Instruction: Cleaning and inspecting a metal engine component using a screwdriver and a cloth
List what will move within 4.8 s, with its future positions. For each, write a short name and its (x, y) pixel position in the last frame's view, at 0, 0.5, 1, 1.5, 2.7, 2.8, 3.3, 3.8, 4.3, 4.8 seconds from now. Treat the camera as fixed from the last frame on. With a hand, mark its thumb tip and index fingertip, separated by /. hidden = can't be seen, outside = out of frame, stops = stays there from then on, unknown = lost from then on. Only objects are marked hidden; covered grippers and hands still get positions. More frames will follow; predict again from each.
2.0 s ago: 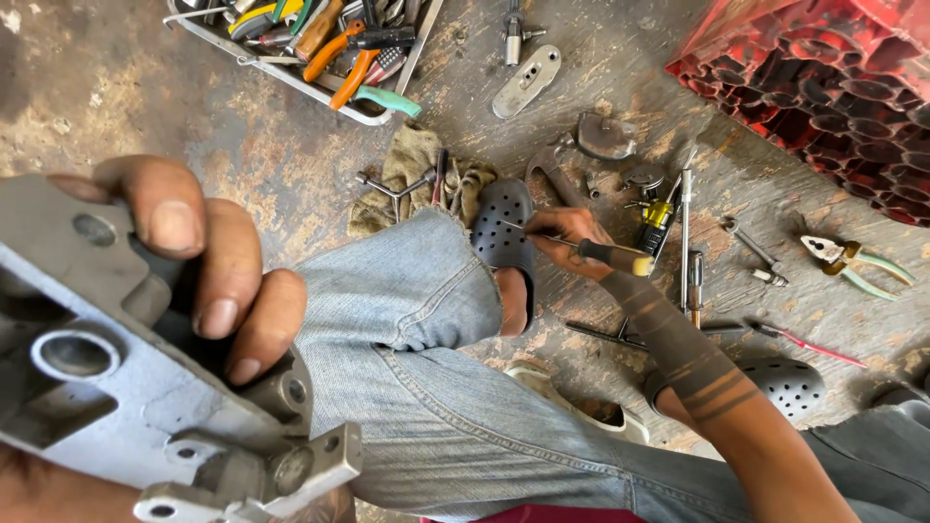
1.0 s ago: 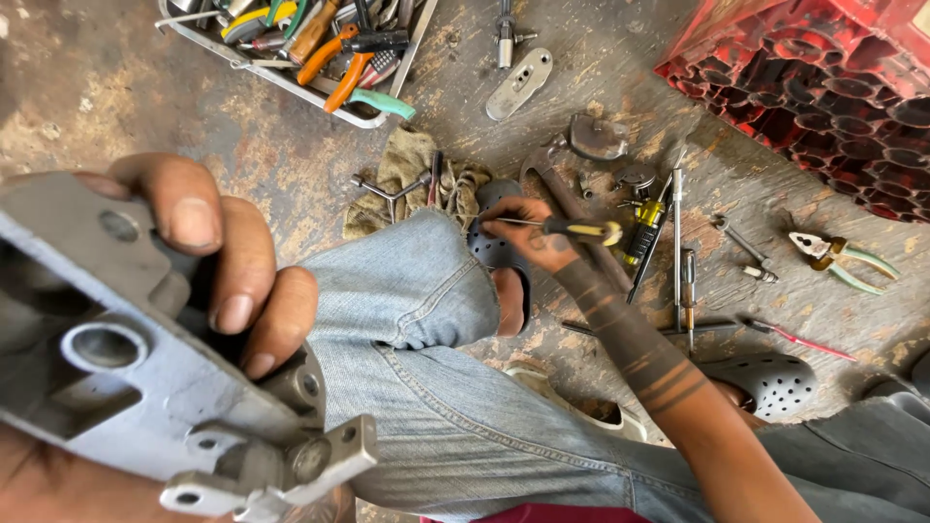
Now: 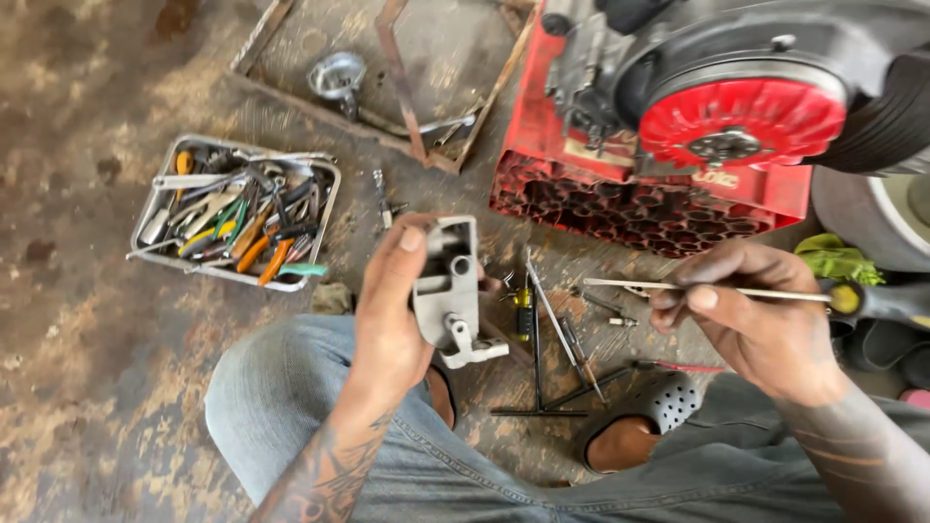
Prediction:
gray metal engine housing: (450, 291) (567, 302) (580, 303) (556, 302) (544, 293) (543, 294) (555, 281) (546, 250) (526, 246) (529, 265)
black and yellow long screwdriver: (828, 298) (895, 426) (844, 451) (820, 385) (783, 391) (782, 348) (789, 337) (729, 331) (684, 395) (707, 372)
left hand: (412, 240)/(444, 225) (549, 274)/(584, 231) (577, 259)/(599, 245) (539, 243)/(564, 246) (541, 232)/(565, 244) (540, 231)/(561, 250) (549, 232)/(564, 228) (527, 229)/(538, 186) (497, 243)/(505, 189) (488, 248)/(521, 203)
right hand: (700, 300)/(698, 288) (702, 362)/(716, 347) (678, 355)/(672, 331) (648, 323)/(642, 311) (636, 322)/(630, 306) (629, 304)/(624, 295) (633, 300)/(620, 293) (596, 280)/(590, 277) (573, 307)/(571, 289) (564, 315)/(571, 305)

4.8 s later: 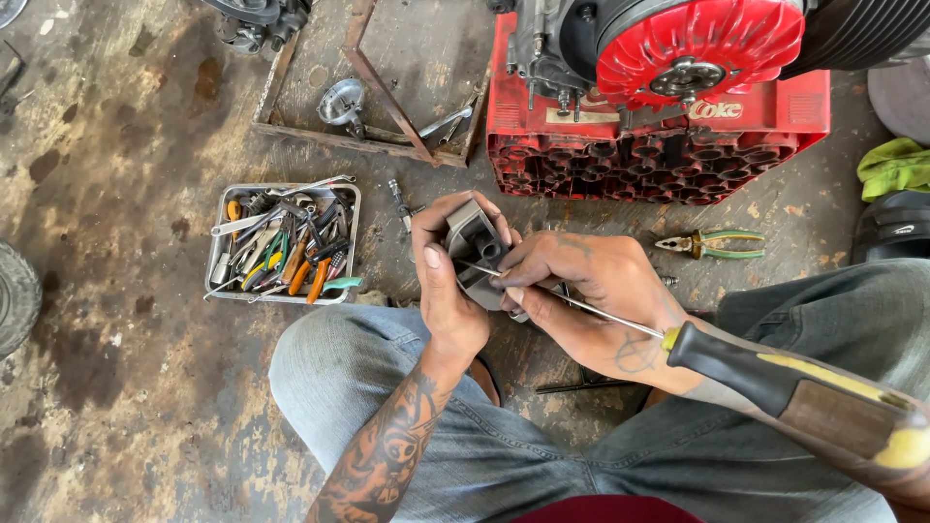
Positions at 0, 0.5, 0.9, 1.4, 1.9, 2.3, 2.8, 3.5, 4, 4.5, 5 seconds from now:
gray metal engine housing: (481, 259) (475, 258) (467, 265) (468, 269) (470, 271) (474, 272) (476, 275) (474, 279) (466, 278) (327, 277) (156, 424)
black and yellow long screwdriver: (671, 340) (699, 333) (680, 352) (681, 308) (698, 403) (699, 397) (680, 396) (694, 330) (773, 257) (749, 251) (555, 301)
left hand: (433, 250)/(467, 201) (414, 240)/(457, 201) (407, 248)/(448, 211) (405, 247)/(453, 216) (412, 258)/(448, 218) (426, 264)/(454, 222) (423, 263)/(447, 226) (428, 254)/(459, 227) (408, 263)/(436, 227) (232, 268)/(285, 230) (104, 442)/(115, 359)
right hand: (523, 301)/(522, 291) (540, 298)/(536, 288) (524, 304)/(524, 296) (523, 302)/(524, 297) (550, 333)/(533, 316) (552, 339)/(532, 323) (537, 344)/(523, 331) (537, 323)/(531, 316) (605, 288)/(605, 281) (623, 282)/(616, 269) (492, 309)/(488, 303)

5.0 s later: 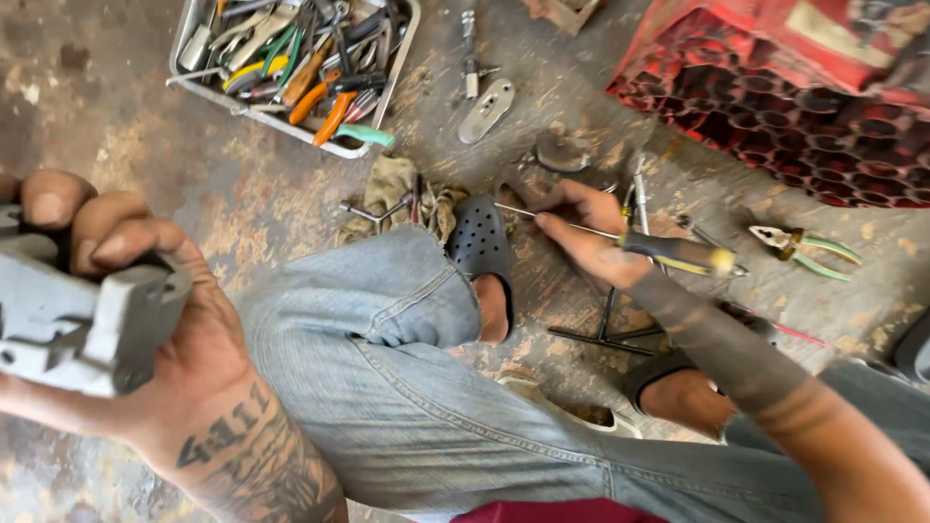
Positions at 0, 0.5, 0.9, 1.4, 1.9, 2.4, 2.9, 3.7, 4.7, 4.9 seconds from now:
gray metal engine housing: (80, 312) (53, 381) (93, 259) (379, 141) (467, 173) (117, 366) (129, 376) (412, 235) (905, 381) (924, 390)
black and yellow long screwdriver: (625, 240) (522, 283) (642, 232) outside outside (599, 238) (555, 238) outside outside outside
left hand: outside outside (3, 263)/(58, 135) (251, 64)/(375, 51) (330, 84)/(426, 37) outside/(67, 255) outside/(99, 247) (269, 147)/(397, 116) outside outside
right hand: (542, 224)/(540, 216) (492, 248)/(478, 243) (560, 227)/(557, 217) (895, 186)/(899, 181) (901, 232)/(929, 221) (529, 234)/(538, 230) (503, 241)/(505, 235) (807, 178)/(816, 183) outside outside

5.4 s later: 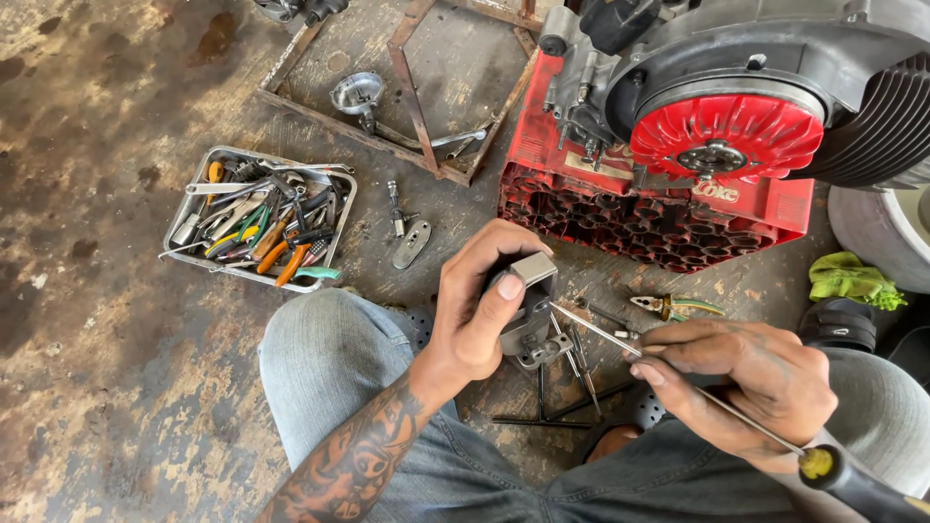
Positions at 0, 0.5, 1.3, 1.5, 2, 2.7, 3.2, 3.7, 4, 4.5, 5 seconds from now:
gray metal engine housing: (527, 308) (531, 311) (462, 292) (293, 290) (192, 366) (184, 367) (341, 345) (471, 333) (476, 348) (476, 364) (487, 322)
black and yellow long screwdriver: (799, 452) (769, 401) (776, 376) (691, 343) (405, 332) (444, 256) (445, 182) (528, 2) (520, 81) (680, 42) (511, 250)
dirty olive cloth rag: (356, 313) (356, 313) (356, 313) (356, 313) (356, 313) (381, 296) (392, 289) (434, 269) (467, 277) (574, 241) (455, 263)
left hand: (522, 287)/(545, 260) (530, 274)/(549, 264) (430, 240)/(467, 246) (249, 252)/(303, 239) (128, 322)/(183, 295) (114, 329)/(174, 294) (302, 277)/(356, 272) (436, 265)/(459, 221) (464, 274)/(498, 244) (468, 277)/(522, 278) (416, 248)/(501, 244)
right hand: (640, 377)/(670, 369) (623, 341)/(639, 341) (685, 308)/(681, 306) (612, 324)/(585, 313) (434, 334)/(421, 320) (446, 279)/(443, 275) (432, 220)/(437, 227) (459, 111)/(453, 92) (507, 145)/(522, 127) (664, 86)/(669, 89) (528, 285)/(527, 294)

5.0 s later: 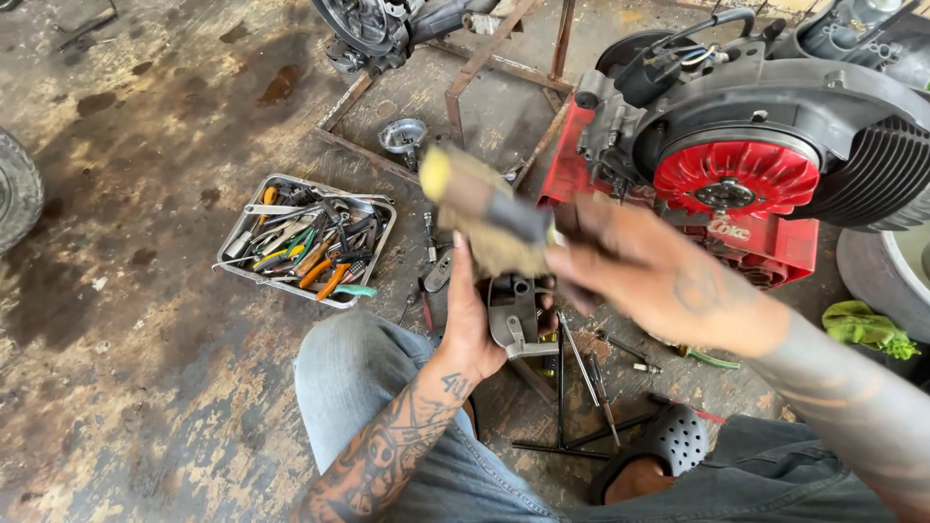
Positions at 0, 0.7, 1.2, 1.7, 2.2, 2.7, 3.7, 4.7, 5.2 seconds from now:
gray metal engine housing: (516, 315) (566, 384) (577, 374) (572, 395) (542, 392) (528, 403) (531, 404) (529, 409) (527, 378)
black and yellow long screwdriver: (545, 232) (888, 236) (823, 340) (743, 268) (760, 376) (765, 401) (737, 468) (753, 464) (821, 350)
dirty olive cloth rag: (501, 240) (571, 305) (557, 296) (598, 327) (579, 342) (575, 331) (571, 335) (575, 341) (614, 353)
left hand: (462, 245)/(531, 253) (537, 324)/(544, 339) (554, 327)/(558, 336) (579, 359)/(593, 361) (578, 322)/(568, 361) (555, 335)/(546, 371) (542, 343)/(556, 355) (545, 346)/(561, 352) (537, 333)/(572, 336)
right hand: (557, 258)/(555, 271) outside/(853, 249) (739, 328)/(707, 331) (665, 294)/(641, 301) (628, 369)/(597, 346) (614, 369)/(605, 346) (605, 387)/(599, 359) (610, 395)/(594, 366) (662, 367)/(647, 350)

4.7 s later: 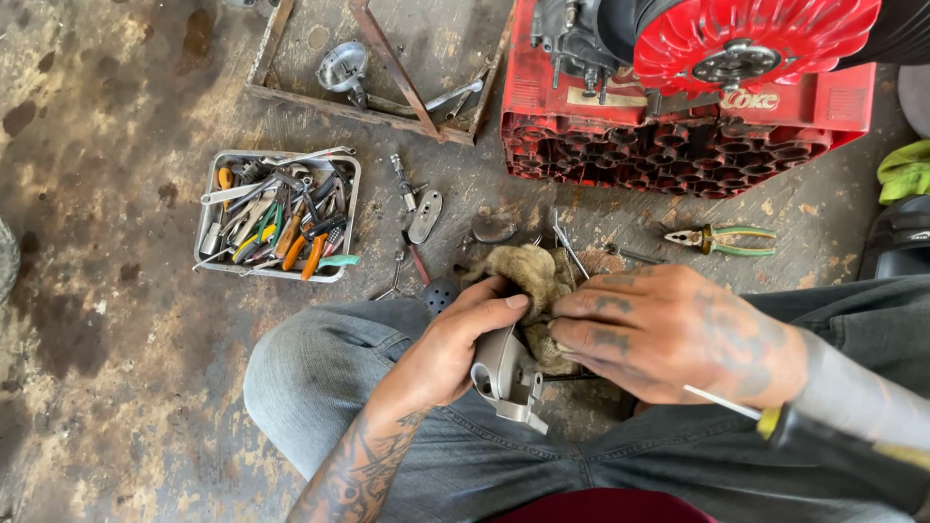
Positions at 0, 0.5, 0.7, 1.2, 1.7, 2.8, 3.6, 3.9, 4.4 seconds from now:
gray metal engine housing: (506, 373) (477, 361) (455, 352) (480, 363) (497, 340) (475, 292) (490, 282) (489, 279) (491, 274)
black and yellow long screwdriver: (767, 421) (860, 248) (835, 278) (808, 413) (735, 378) (723, 295) (729, 290) (718, 252) (682, 243)
dirty olive cloth rag: (533, 295) (581, 302) (589, 289) (547, 326) (536, 309) (529, 309) (536, 285) stops
left hand: (508, 301)/(535, 296) (473, 308)/(529, 290) (431, 292)/(501, 267) (465, 310)/(518, 280) (514, 315)/(517, 273) (502, 308)/(485, 250) (507, 272)/(504, 227) (503, 268)/(504, 225) (512, 265)/(505, 222)
right hand: (583, 356)/(555, 328) (644, 305)/(623, 288) (668, 302)/(649, 268) (588, 377)/(575, 341) (540, 352)/(536, 326) (533, 322)/(534, 320) (546, 281)/(542, 280) (544, 282)/(546, 285) (554, 263)/(553, 267)

